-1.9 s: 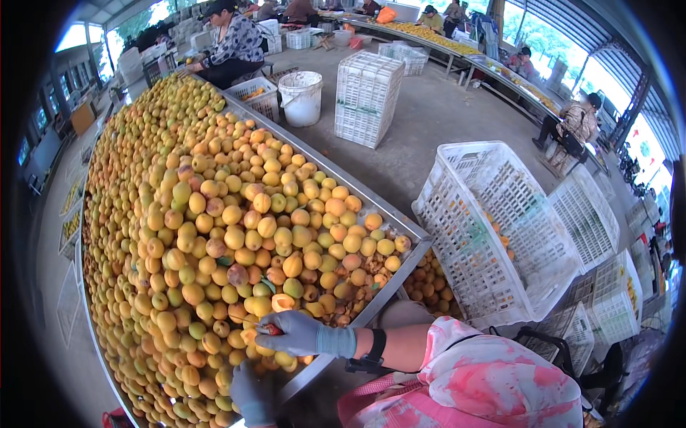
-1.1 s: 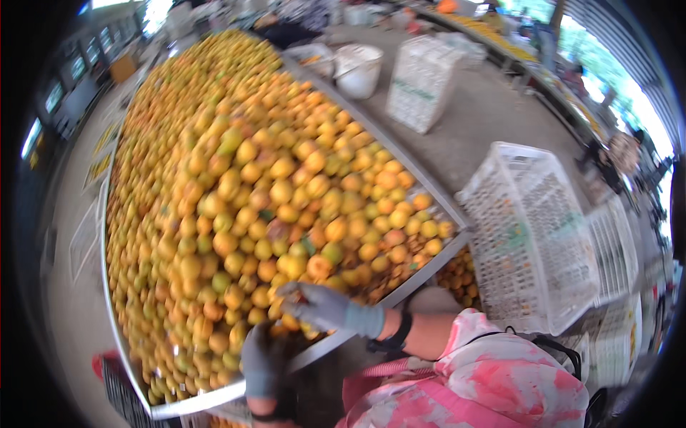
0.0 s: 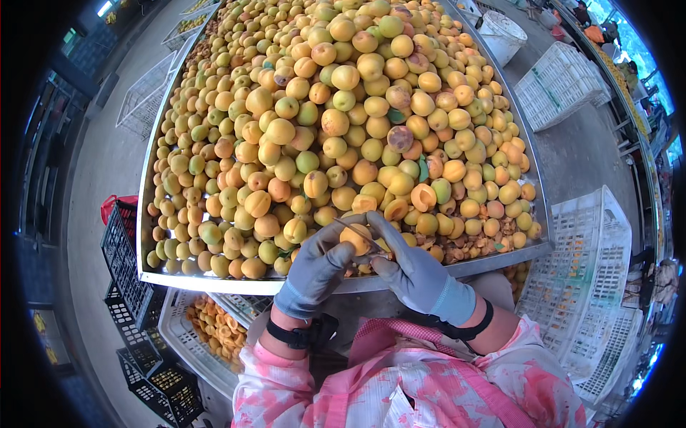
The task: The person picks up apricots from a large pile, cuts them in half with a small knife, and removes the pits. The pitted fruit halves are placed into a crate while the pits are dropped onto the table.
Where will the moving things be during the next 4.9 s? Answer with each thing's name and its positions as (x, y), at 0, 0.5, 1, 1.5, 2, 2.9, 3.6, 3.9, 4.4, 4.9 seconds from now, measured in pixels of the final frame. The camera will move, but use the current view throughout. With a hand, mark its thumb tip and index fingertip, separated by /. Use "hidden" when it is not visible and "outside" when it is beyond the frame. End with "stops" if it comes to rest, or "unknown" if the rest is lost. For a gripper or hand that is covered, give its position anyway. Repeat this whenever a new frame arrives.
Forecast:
small curved knife with red handle: (373, 245) (373, 240) (380, 245) (372, 241) (372, 241) (367, 240) (373, 247) (387, 227) (436, 202) (423, 227)
orange apricot: (356, 239) (360, 235) (364, 237) (360, 234) (359, 233) (356, 235) (358, 244) (357, 244) (366, 246) (371, 249)
cut apricot half: hidden hidden hidden hidden hidden hidden hidden (378, 221) (379, 207) (379, 207)
left hand: (344, 246)/(364, 218) (357, 244)/(369, 215) (371, 252)/(375, 230) (368, 246)/(367, 225) (358, 243)/(365, 226) (355, 240)/(358, 223) (370, 252)/(359, 221) (367, 257)/(363, 219) (376, 255)/(375, 226) (386, 256)/(377, 236)
right hand: (373, 263)/(379, 208) (374, 258)/(381, 203) (375, 262)/(376, 209) (369, 259)/(373, 211) (368, 257)/(372, 210) (364, 258)/(368, 210) (372, 267)/(365, 226) (391, 239)/(373, 222) (406, 214)/(401, 217) (392, 214)/(392, 223)

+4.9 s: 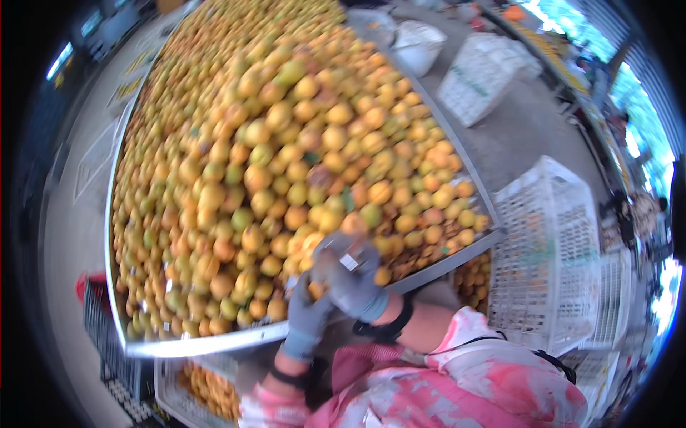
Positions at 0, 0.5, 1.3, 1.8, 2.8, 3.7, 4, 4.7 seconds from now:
small curved knife with red handle: (349, 258) (301, 245) (361, 196) (341, 210) (386, 190) (335, 218) (325, 232) (310, 246)
orange apricot: (317, 287) (322, 291) (332, 298) (329, 298) (336, 282) (320, 288) (320, 288) hidden
yellow-orange apricot: (276, 248) (276, 248) (276, 248) (276, 248) (276, 248) (276, 248) (251, 263) (284, 254)
left hand: (334, 290)/(322, 273) (324, 290)/(314, 271) (321, 292)/(343, 284) (320, 290)/(340, 286) (352, 283)/(342, 250) (231, 271)/(205, 258) (265, 263)/(241, 245) (271, 257)/(279, 234)
right hand: (317, 254)/(320, 261) (285, 250)/(294, 263) (354, 195)/(337, 229) (331, 212)/(323, 247) (384, 175)/(370, 206) (333, 211)/(311, 236) (321, 230)/(301, 249) (317, 256)/(296, 240)

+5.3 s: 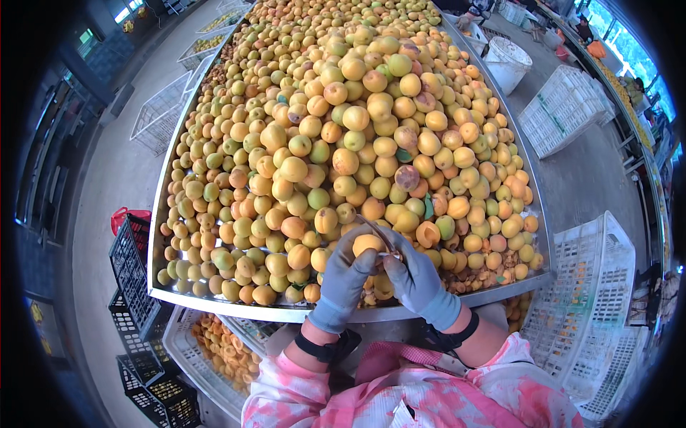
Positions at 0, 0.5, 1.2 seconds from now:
small curved knife with red handle: (388, 246) (377, 242) (375, 239)
yellow-orange apricot: (368, 247) (361, 255) (357, 257)
left hand: (371, 251)/(372, 228) (361, 252)/(363, 237) (356, 258)/(353, 240)
right hand: (385, 260)/(383, 227) (375, 258)/(376, 231) (370, 255)/(369, 231)

